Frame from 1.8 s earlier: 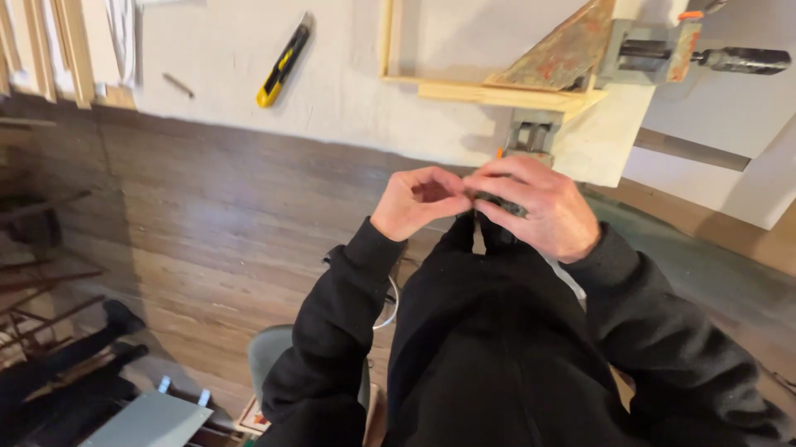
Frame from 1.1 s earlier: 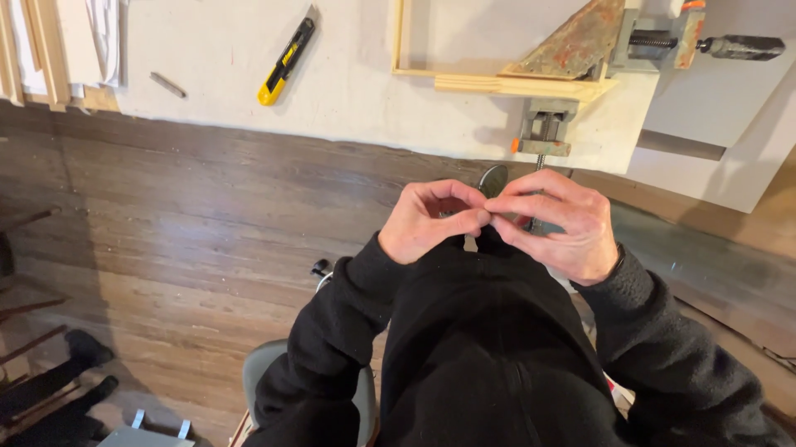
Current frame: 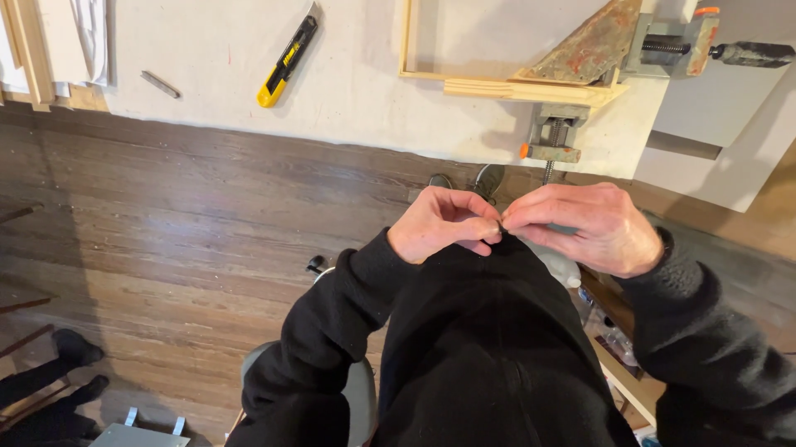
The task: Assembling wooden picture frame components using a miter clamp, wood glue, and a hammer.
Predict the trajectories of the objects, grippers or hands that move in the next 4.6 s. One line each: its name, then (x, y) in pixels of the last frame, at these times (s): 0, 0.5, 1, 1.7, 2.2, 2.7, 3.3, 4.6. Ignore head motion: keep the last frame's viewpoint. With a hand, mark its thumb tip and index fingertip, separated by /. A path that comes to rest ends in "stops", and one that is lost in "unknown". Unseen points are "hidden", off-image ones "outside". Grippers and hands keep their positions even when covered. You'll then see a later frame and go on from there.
small nail: (501, 225) (515, 222) (625, 163) (577, 127) hidden hidden hidden hidden
small bunch of nails: (495, 228) (501, 219) (419, 142) (427, 164) stops
left hand: (489, 226)/(495, 224) (486, 216)/(498, 216) (422, 155)/(428, 137) (575, 142)/(578, 131) (576, 141)/(577, 135) (580, 142)/(580, 139) (576, 147)/(577, 143) (571, 147)/(574, 132)
right hand: (520, 236)/(513, 219) (531, 224)/(530, 210) (634, 163)/(641, 158) (587, 133)/(589, 122) unknown

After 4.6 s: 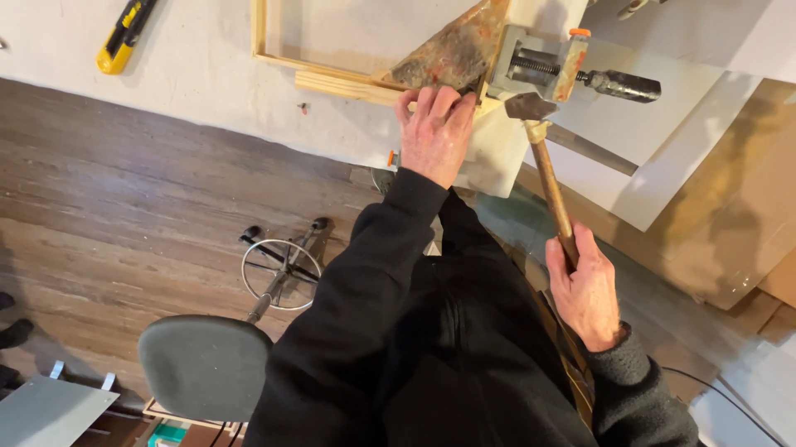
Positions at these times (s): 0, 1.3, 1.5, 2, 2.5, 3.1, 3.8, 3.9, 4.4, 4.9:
wooden-handled hammer: (547, 176) (533, 159) (536, 158) (543, 148) (547, 155) (642, 62) hidden hidden hidden hidden
black clamp screw handle: (624, 86) (624, 86) (624, 86) (624, 86) (624, 86) (624, 86) (596, 116) (581, 112) (601, 106) (584, 93)
black clamp screw handle: hidden hidden hidden hidden hidden hidden (402, 225) (398, 224) (392, 228) (378, 236)
left hand: (469, 116)/(468, 98) (468, 109)/(469, 25) (464, 107)/(469, 23) (461, 103)/(467, 20) (465, 104)/(468, 20) (459, 156)/(440, 90) (421, 217)/(400, 228) (417, 215)/(399, 237) (411, 234)/(395, 230) (365, 234)/(389, 238)
right hand: (555, 242)/(565, 218) (535, 221)/(546, 220) (535, 216)/(545, 214) (538, 216)/(547, 213) (544, 208)/(552, 205) (650, 129)/(660, 121) (582, 132)/(596, 135) (566, 140)/(591, 144) (617, 85)/(595, 122) (579, 117)/(595, 106)

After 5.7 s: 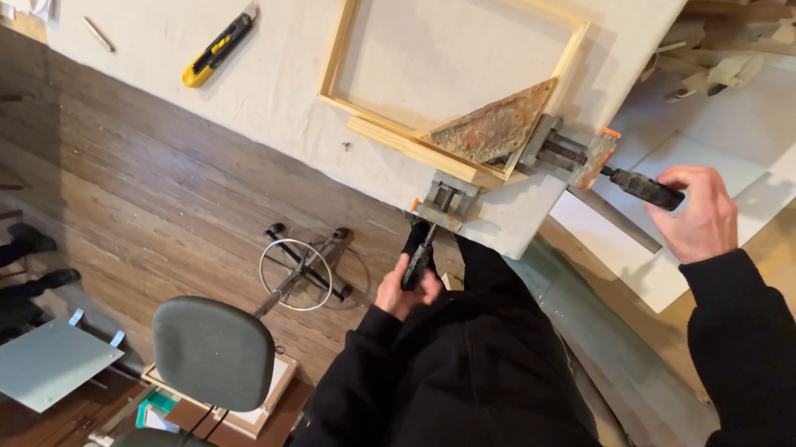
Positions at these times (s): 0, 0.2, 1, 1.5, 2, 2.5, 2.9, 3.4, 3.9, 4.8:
light wooden picture frame: (454, 72) (454, 72) (454, 72) (480, 19) (485, 12) (243, 69) (138, 61) (51, 67) (113, 117) (85, 110)
paint-stained triangular block: (495, 128) (495, 128) (527, 51) outside stops
black clamp screw handle: (648, 190) (782, 59) stops
black clamp screw handle: (417, 266) (439, 229) stops
left hand: (404, 256)/(420, 271) (450, 217)/(406, 183) (490, 136)/(463, 67) (442, 103)/(427, 70) (420, 97)/(414, 47) (299, 85)/(281, 11) (273, 101)/(253, 21) (260, 125)/(244, 53) (256, 151)/(249, 79) (250, 152)/(232, 81)
right hand: (646, 198)/(678, 188) (642, 201)/(689, 171) (631, 146)/(668, 128) (595, 7)/outside outside (456, 64)/outside (376, 76)/outside (390, 184)/(378, 14) (372, 301)/(385, 112) (414, 349)/(463, 163)

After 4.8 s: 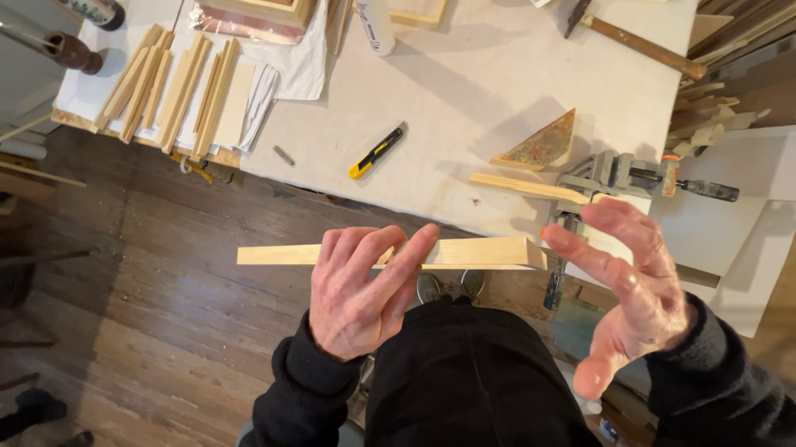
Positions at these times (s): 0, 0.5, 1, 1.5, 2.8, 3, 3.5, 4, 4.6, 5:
light wooden picture frame: (398, 256) (401, 258) (389, 140) (366, 164) outside outside outside outside stops
left hand: (410, 268)/(429, 226) (412, 266)/(428, 225) (276, 147)/(274, 105) (264, 155)/(261, 119) unknown
right hand: (578, 391)/(629, 259) (601, 393)/(556, 238) (650, 233)/(565, 204) (534, 257)/(516, 225) outside outside outside/(486, 10) (520, 32)/(503, 35) (490, 116)/(473, 121) (464, 110)/(453, 117)

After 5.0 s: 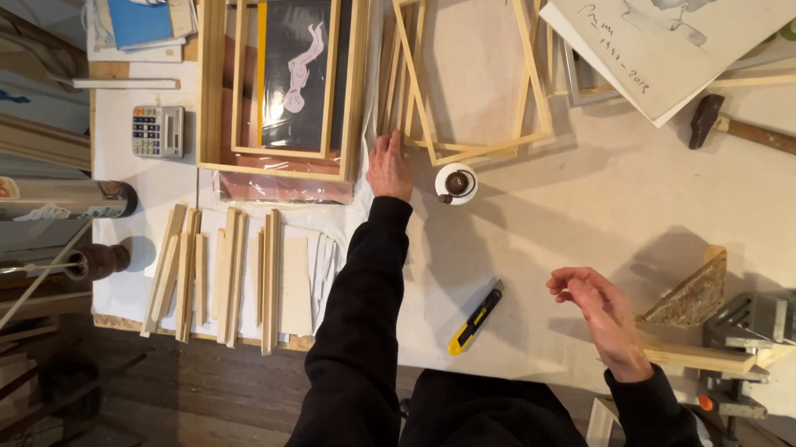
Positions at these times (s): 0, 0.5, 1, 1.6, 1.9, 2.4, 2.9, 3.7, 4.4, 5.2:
yellow and black utility knife: (475, 319) (475, 319) (475, 319) (475, 319) (475, 319) (475, 319) (475, 319) (527, 346) outside outside
left hand: (397, 153)/(395, 129) (457, 319)/(473, 231) outside/(585, 387) outside outside outside outside (513, 360)/(503, 333) outside (789, 433)/outside
right hand: (574, 280)/(555, 277) (582, 438)/(557, 309) outside outside outside outside outside outside outside outside

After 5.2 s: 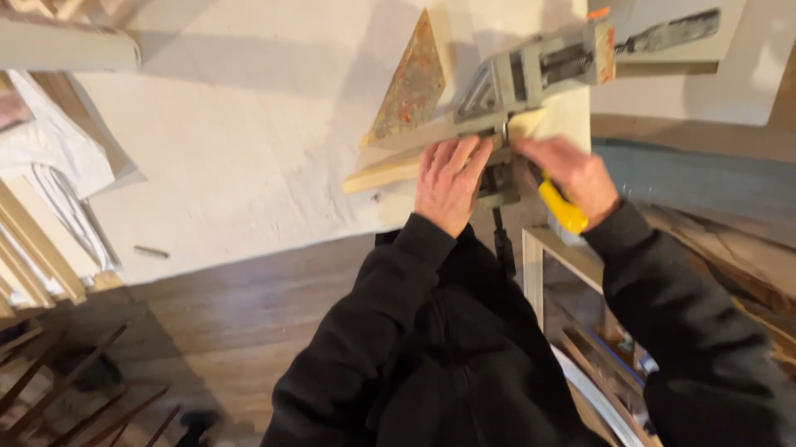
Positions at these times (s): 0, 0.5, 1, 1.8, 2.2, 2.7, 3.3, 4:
yellow and black utility knife: (553, 196) (608, 190) (456, 269) (245, 206) (203, 174) stops
bundle of wooden frame strips: (44, 246) (44, 246) (44, 246) (44, 246) outside (165, 146) (188, 150) (188, 150)
bundle of wooden frame strips: (15, 267) (15, 267) (15, 267) (15, 267) (15, 267) (15, 267) outside (15, 178)
left hand: (476, 172)/(486, 145) (490, 202)/(481, 167) (352, 292)/(358, 289) (48, 261)/(5, 266) (69, 218)/(33, 210) (200, 199)/(173, 175) (51, 211)/outside (62, 206)/(35, 199)
right hand: (538, 168)/(525, 140) (544, 193)/(541, 173) (419, 274)/(406, 276) (261, 214)/(238, 218) (192, 235)/(178, 221) (173, 218)/(170, 191) (176, 191)/(166, 150) (146, 203)/(143, 178)

